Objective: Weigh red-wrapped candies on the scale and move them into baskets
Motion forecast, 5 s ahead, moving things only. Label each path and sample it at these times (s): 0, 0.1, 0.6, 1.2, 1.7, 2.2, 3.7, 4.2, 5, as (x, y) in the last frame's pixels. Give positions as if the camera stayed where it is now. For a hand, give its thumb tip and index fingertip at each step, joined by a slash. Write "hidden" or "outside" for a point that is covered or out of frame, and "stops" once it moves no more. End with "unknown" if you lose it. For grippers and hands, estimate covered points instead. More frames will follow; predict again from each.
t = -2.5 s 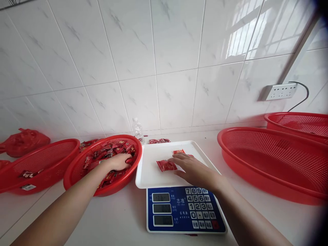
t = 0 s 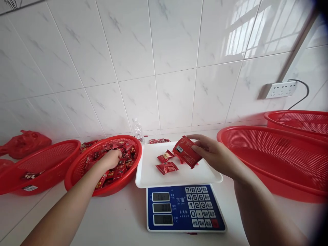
large red snack packet: (187, 151) (188, 150) (160, 151) (139, 144) (137, 145) (136, 145) (146, 151) (157, 158) (172, 160)
dark red candy with white lettering: hidden (124, 149) (133, 156) (148, 168) (148, 168) (148, 168) (153, 169) (188, 166) (254, 160)
left hand: (120, 159)/(123, 159) (126, 151)/(129, 150) (166, 150)/(172, 148) (134, 140)/(139, 137) (132, 139)/(137, 138) (131, 140)/(137, 138) (145, 144)/(147, 142) (160, 154)/(159, 147) (137, 159)/(133, 162)
right hand: (192, 145)/(185, 138) (193, 144)/(186, 136) (177, 150)/(174, 145) (184, 157)/(181, 157) (218, 141)/(219, 135) (160, 171)/(157, 159) (156, 171)/(151, 170) (219, 141)/(217, 136) (172, 168)/(167, 162)

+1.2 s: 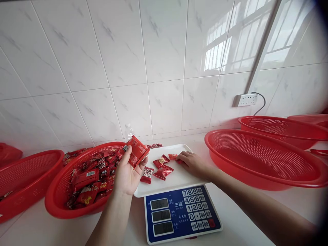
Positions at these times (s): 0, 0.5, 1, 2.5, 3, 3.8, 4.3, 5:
large red snack packet: (136, 151) (135, 152) (135, 152) (145, 157) (156, 164) (169, 165) stops
dark red candy with white lettering: (147, 174) (147, 174) (147, 174) (150, 176) (184, 169) (237, 159) stops
left hand: (131, 147)/(136, 143) (130, 146)/(135, 144) (130, 146)/(136, 145) (145, 150)/(146, 148) (159, 159)/(157, 152) (132, 167)/(129, 170) (128, 181)/(131, 175) (147, 155)/(145, 149)
right hand: (179, 161)/(175, 161) (207, 144)/(207, 138) (158, 178)/(153, 165) (153, 178)/(148, 177) (209, 144)/(206, 139) (170, 173)/(164, 167) (170, 173)/(164, 171) (176, 167)/(171, 163)

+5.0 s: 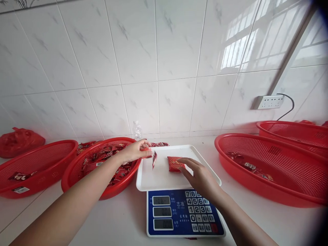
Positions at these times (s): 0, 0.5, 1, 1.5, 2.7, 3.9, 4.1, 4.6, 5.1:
large red snack packet: (174, 163) (178, 162) (179, 162) (179, 162) (182, 162) (182, 163) (179, 162) (172, 157) (137, 149)
dark red candy with white lettering: (154, 159) (171, 174) (171, 174) (171, 174) (171, 174) hidden hidden hidden hidden
orange-red candy with gold lettering: (146, 149) (164, 168) (163, 168) (163, 168) (166, 168) hidden hidden hidden (168, 176)
left hand: (152, 151)/(151, 146) (164, 176)/(161, 159) (130, 169)/(133, 164) (127, 165)/(129, 165) (166, 167)/(166, 155) (179, 170)/(182, 165) (177, 163)/(177, 161) (167, 147)/(175, 155) (134, 146)/(133, 145)
right hand: (181, 167)/(175, 162) (181, 173)/(178, 171) (183, 171)/(182, 171) (183, 172)/(181, 171) (183, 169)/(181, 168) (189, 170)/(181, 166) (188, 169)/(182, 168) (181, 167)/(175, 165) (181, 169)/(175, 165)

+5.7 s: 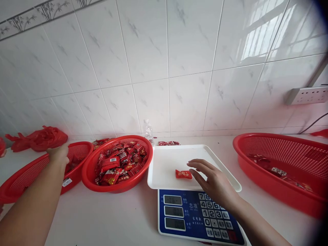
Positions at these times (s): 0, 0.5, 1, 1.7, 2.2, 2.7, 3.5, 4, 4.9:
orange-red candy with gold lettering: (183, 174) (184, 173) (185, 174) (199, 165) (207, 163) stops
red candy packet: hidden hidden hidden (168, 149) (178, 162) (177, 159) stops
handful of red candies: hidden hidden hidden hidden hidden hidden (139, 156) (160, 148) (149, 144)
orange-red candy with gold lettering: hidden hidden hidden hidden hidden hidden hidden (162, 162) (171, 165)
right hand: (192, 170)/(186, 167) (189, 179)/(182, 176) (190, 179)/(184, 176) (203, 164)/(198, 163) (190, 178)/(183, 166) (190, 177)/(183, 166) (190, 178)/(184, 166) (193, 175)/(188, 164) (192, 171)/(187, 161)

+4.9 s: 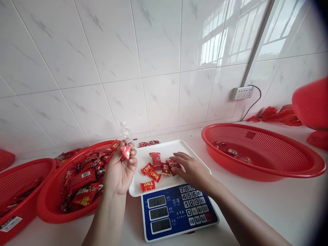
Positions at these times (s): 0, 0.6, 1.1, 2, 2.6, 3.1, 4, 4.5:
orange-red candy with gold lettering: (183, 158) (183, 158) (183, 158) (176, 158) hidden hidden hidden hidden
handful of red candies: (125, 150) (131, 154) (127, 156) (136, 156) (145, 159) (153, 158) (129, 150) (132, 150)
orange-red candy with gold lettering: (154, 176) (154, 176) (154, 176) (154, 176) (155, 172) (163, 150) hidden hidden
orange-red candy with gold lettering: (148, 186) (148, 186) (166, 173) (174, 178) (174, 178) (174, 178) (174, 178) (171, 164)
left hand: (126, 145)/(125, 143) (133, 144)/(134, 144) (130, 146)/(130, 146) (139, 148)/(139, 147) (150, 151)/(151, 153) (161, 152)/(163, 155) (131, 142)/(130, 153) (134, 143)/(135, 153)
right hand: (172, 169)/(167, 160) (155, 182)/(152, 173) (160, 180)/(158, 177) (176, 158)/(172, 156) (153, 173)/(145, 171) (165, 152)/(168, 154) (176, 180)/(169, 172) (173, 164)/(167, 165)

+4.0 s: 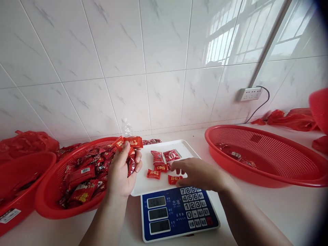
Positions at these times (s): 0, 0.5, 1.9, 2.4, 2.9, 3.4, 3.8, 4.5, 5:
red and white candy packet: (172, 156) (172, 156) (172, 156) (172, 156) (172, 156) (172, 156) (176, 153) (183, 149) (208, 153)
handful of red candies: (130, 149) (133, 149) (131, 147) (131, 148) (133, 148) (133, 150) (136, 152) (133, 151) (131, 152)
orange-red candy with gold lettering: (175, 179) (172, 165) hidden hidden hidden hidden hidden hidden hidden
orange-red candy with gold lettering: (154, 174) (154, 174) (165, 171) (165, 171) (177, 165) (173, 160) hidden hidden hidden
left hand: (132, 141)/(131, 152) (135, 142)/(136, 152) (131, 140)/(134, 152) (133, 141)/(135, 152) (134, 142)/(138, 153) (136, 141)/(135, 150) (137, 141)/(138, 150) (132, 141)/(135, 148) (131, 141)/(133, 151)
right hand: (177, 181)/(170, 172) (175, 165)/(168, 166) (164, 174)/(159, 172) (167, 171)/(160, 163) (174, 168)/(168, 164) (167, 164)/(164, 154) (169, 166)/(165, 163) (183, 142)/(184, 141) (232, 136)/(234, 138)

